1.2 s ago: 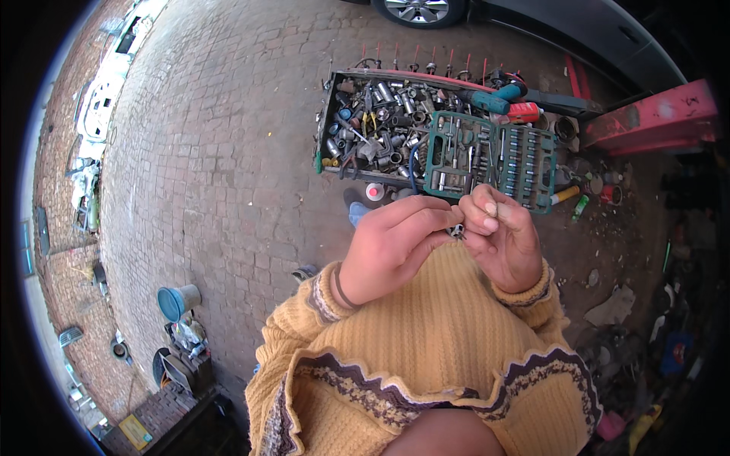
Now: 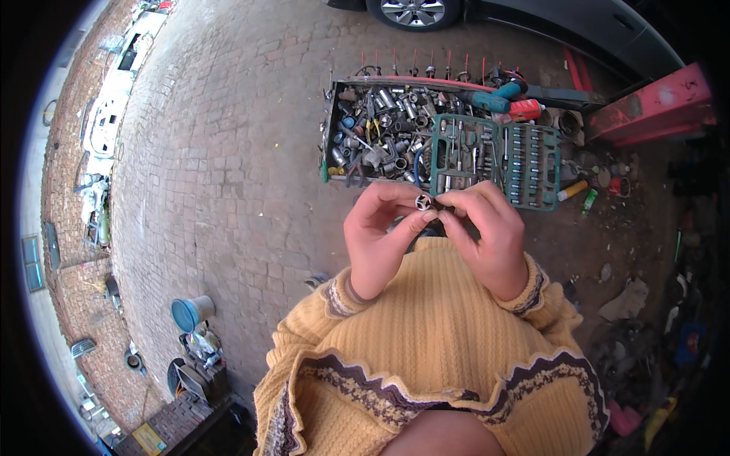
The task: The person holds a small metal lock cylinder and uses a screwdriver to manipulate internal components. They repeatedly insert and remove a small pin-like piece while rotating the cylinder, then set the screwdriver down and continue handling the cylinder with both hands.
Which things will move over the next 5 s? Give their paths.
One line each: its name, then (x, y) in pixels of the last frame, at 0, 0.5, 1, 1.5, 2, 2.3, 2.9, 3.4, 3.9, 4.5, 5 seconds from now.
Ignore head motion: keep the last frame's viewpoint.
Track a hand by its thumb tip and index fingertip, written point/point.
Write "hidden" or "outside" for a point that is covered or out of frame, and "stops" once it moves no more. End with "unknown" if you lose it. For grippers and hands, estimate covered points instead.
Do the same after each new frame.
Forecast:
small metal lock cylinder: (423, 203) (440, 214) (440, 223) (407, 188) (417, 188) (417, 185) (418, 191) (421, 199) (427, 209) (444, 219) (401, 181)
small thin screwdriver: (445, 209) (449, 204) (451, 201) (426, 213) (443, 201) (444, 200) (440, 215) (446, 233) (445, 234) hidden hidden
left hand: (429, 217)/(416, 199) (432, 224)/(432, 204) (430, 227)/(436, 206) (397, 192)/(409, 176) (402, 186)/(423, 173) (403, 186)/(423, 177) (403, 192)/(421, 181) (408, 199)/(427, 189) (429, 218)/(433, 200) (436, 225)/(451, 203) (398, 180)/(410, 174)
right hand: (445, 215)/(447, 199) (457, 204)/(456, 195) (459, 190)/(461, 182) (443, 218)/(440, 212) (460, 203)/(459, 199) (459, 204)/(460, 203) (449, 223)/(449, 220) (448, 237)/(448, 234) (460, 259)/(457, 260) (500, 201)/(500, 216) (470, 185)/(470, 192)

